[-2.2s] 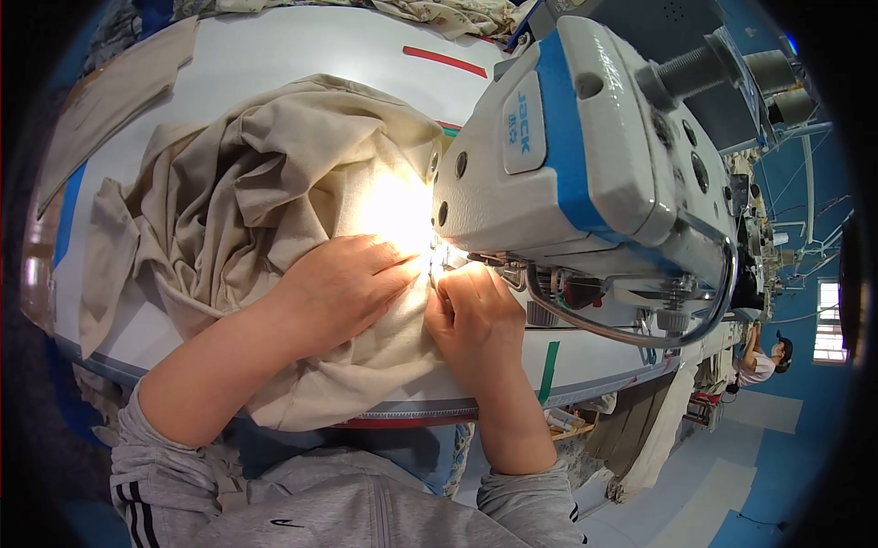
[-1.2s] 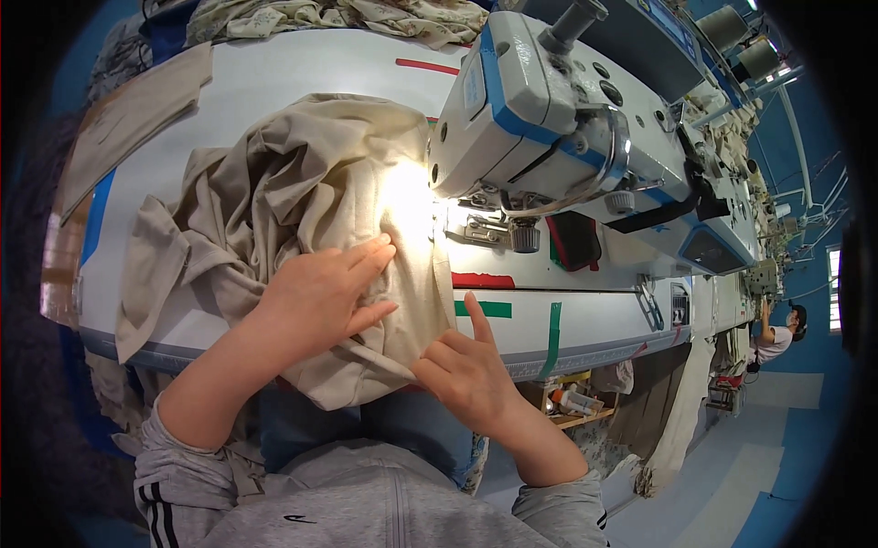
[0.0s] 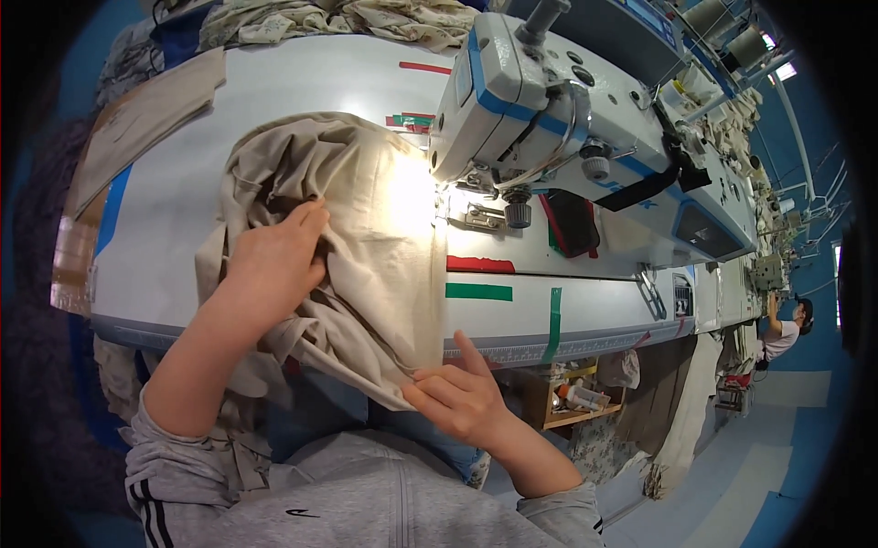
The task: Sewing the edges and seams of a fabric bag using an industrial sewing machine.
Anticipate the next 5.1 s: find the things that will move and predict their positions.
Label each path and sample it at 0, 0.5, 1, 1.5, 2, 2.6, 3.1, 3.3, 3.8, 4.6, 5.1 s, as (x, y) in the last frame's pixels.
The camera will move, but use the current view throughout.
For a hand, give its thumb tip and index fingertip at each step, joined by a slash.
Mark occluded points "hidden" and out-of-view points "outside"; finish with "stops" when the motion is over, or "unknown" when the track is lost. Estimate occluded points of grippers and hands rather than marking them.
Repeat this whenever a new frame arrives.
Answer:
beige fabric bag: (343, 253) (354, 236) (349, 214) (318, 199) (311, 201) (320, 198) (322, 190) (317, 190) (338, 208) (311, 180) (310, 173)
left hand: (319, 264)/(325, 223) (338, 234)/(343, 189) (344, 198)/(348, 161) (413, 291)/(432, 255) (395, 308)/(414, 232) (404, 281)/(431, 260) (411, 283)/(441, 244) (401, 224)/(419, 190) (390, 128)/(383, 123) (424, 270)/(438, 242) (422, 248)/(429, 234)
right hand: (423, 392)/(410, 389) (426, 370)/(413, 363) (428, 335)/(413, 322) (424, 353)/(418, 322) (490, 265)/(479, 247) (436, 340)/(425, 327) (436, 328)/(425, 312) (440, 316)/(429, 302) (441, 314)/(431, 301) (440, 292)/(427, 275) (438, 271)/(431, 258)

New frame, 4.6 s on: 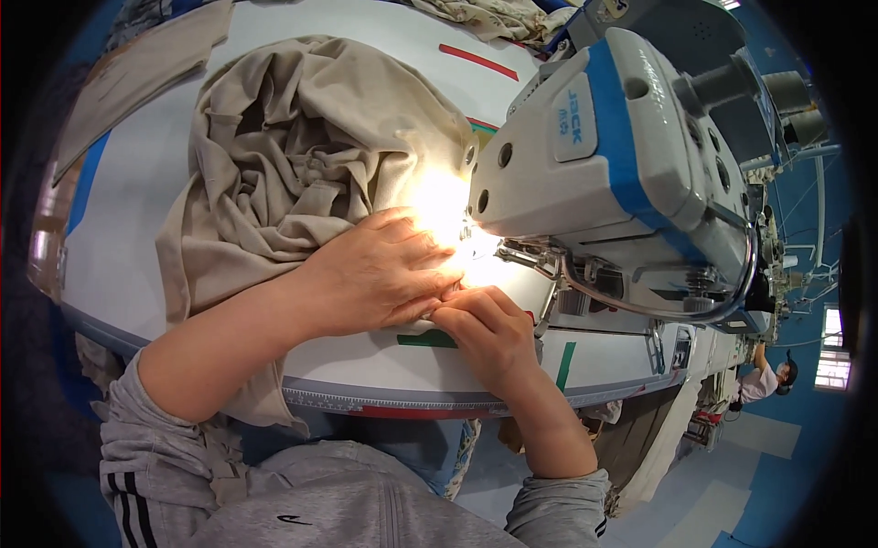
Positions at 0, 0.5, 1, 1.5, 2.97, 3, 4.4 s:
beige fabric bag: (309, 178) (309, 168) (317, 152) (309, 147) (206, 360) (199, 368) (338, 346)
left hand: (431, 306)/(453, 277) (433, 281)/(443, 265) (433, 256)/(454, 241) (439, 258)/(455, 245) (162, 381)/(151, 362) (136, 383)/(125, 370) (350, 240)/(338, 214)
right hand: (445, 331)/(434, 313) (446, 306)/(441, 294) (493, 278)/(501, 258) (521, 256)/(537, 237) (384, 474)/(382, 458) (394, 472)/(392, 453) (435, 341)/(417, 314)

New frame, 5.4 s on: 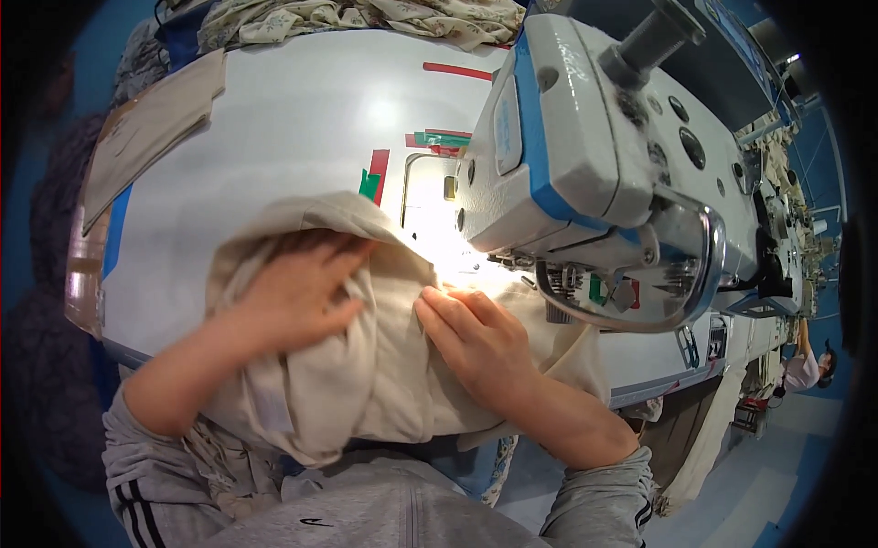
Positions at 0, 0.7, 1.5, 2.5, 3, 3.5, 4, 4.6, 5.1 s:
beige fabric bag: (377, 342) (378, 346) (391, 348) (409, 347) (408, 348) (403, 339) (409, 333) (414, 340) (413, 317)
left hand: (356, 296)/(370, 243) (417, 330)/(451, 281) (436, 317)/(456, 261) (437, 310)/(459, 252) (431, 314)/(455, 255) (417, 316)/(451, 271) (443, 363)/(460, 301) (428, 256)/(435, 224) (441, 187)/(432, 175)
right hand: (443, 336)/(423, 303) (492, 315)/(475, 295) (485, 292)/(469, 272) (514, 270)/(517, 238) (518, 269)/(524, 238) (487, 361)/(492, 333) (485, 423)/(480, 409) (455, 411)/(437, 396) (467, 398)/(451, 386)

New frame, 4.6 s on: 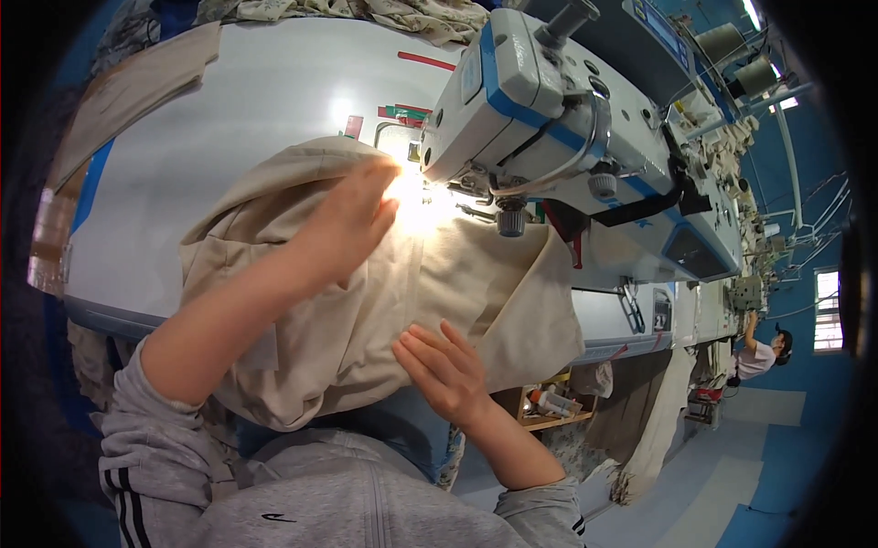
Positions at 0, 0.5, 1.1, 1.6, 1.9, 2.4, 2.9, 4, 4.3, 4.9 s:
beige fabric bag: (377, 288) (376, 268) (396, 272) (388, 265) (390, 250) (389, 260) (398, 254) (366, 268) (366, 248) (363, 229)
left hand: (393, 209)/(401, 182) (406, 156)/(398, 146) (393, 206)/(399, 164) (191, 243)/(212, 177) (380, 355)/(404, 299) (388, 369)/(407, 345) (390, 348)/(403, 332) (395, 185)/(404, 157) (401, 147)/(397, 129) (411, 126)/(391, 118)
right hand: (415, 363)/(398, 344) (426, 349)/(411, 333) (420, 352)/(406, 333) (411, 358)/(399, 336) (405, 361)/(396, 339) (406, 381)/(416, 345) (408, 357)/(419, 326) (420, 352)/(410, 337) (425, 348)/(413, 330) (429, 325)/(415, 305)

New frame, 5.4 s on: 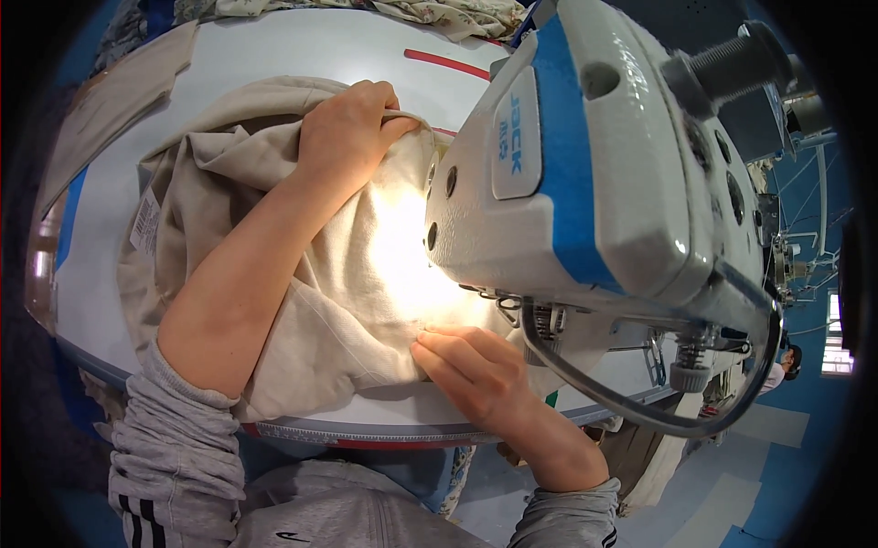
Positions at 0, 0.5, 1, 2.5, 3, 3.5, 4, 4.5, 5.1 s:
beige fabric bag: (343, 253) (327, 225) (315, 215) (290, 193) (285, 182) (286, 182) (274, 176) (129, 342) hidden
left hand: (415, 122)/(386, 116) (407, 95)/(378, 87) (401, 89)/(380, 63) (387, 325)/(412, 290) (397, 319)/(407, 291) (392, 323)/(408, 290) (392, 314)/(419, 269) (63, 378)/(65, 367) (155, 403)/(127, 391)
right hand: (434, 370)/(417, 347) (430, 336)/(412, 309) (422, 337)/(405, 311) (442, 300)/(431, 286) (479, 266)/(477, 245) (515, 250)/(515, 234) (531, 250)/(533, 239) (415, 438)/(402, 441) (398, 386)/(375, 385)

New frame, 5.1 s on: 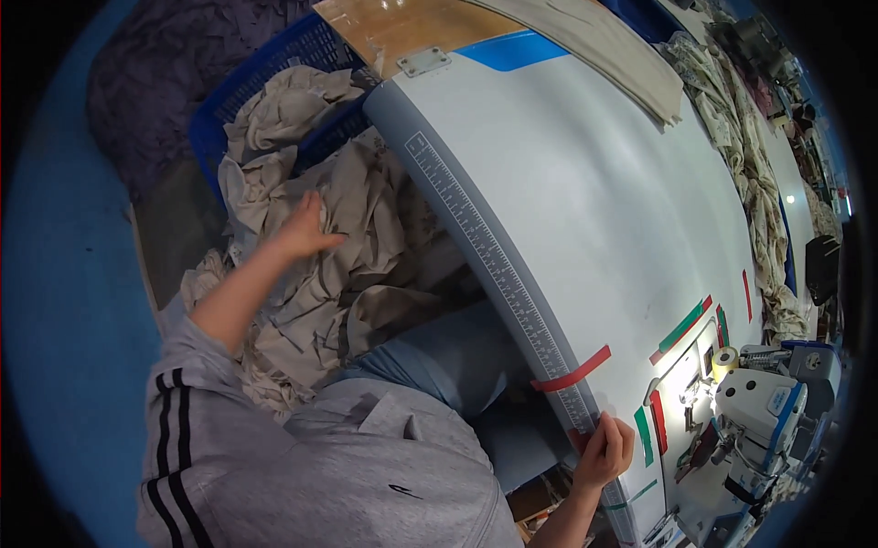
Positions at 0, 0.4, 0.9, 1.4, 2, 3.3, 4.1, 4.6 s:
beige fabric bag: (357, 247) (371, 296) (394, 351) (499, 384) (603, 358) (592, 202) (631, 214) (626, 108)
left hand: (337, 219)/(320, 180) (375, 302)/(386, 296) (371, 373)/(445, 355) outside (603, 273)/(629, 302) (557, 125)/(555, 86) (550, 118)/(589, 103) outside
right hand: (602, 424)/(605, 415) (599, 421)/(599, 413) (491, 418)/(484, 407) (482, 361)/(480, 317) (607, 335)/(624, 307) (632, 301)/(672, 268) (741, 233)/(759, 232) (758, 254)/(753, 227)

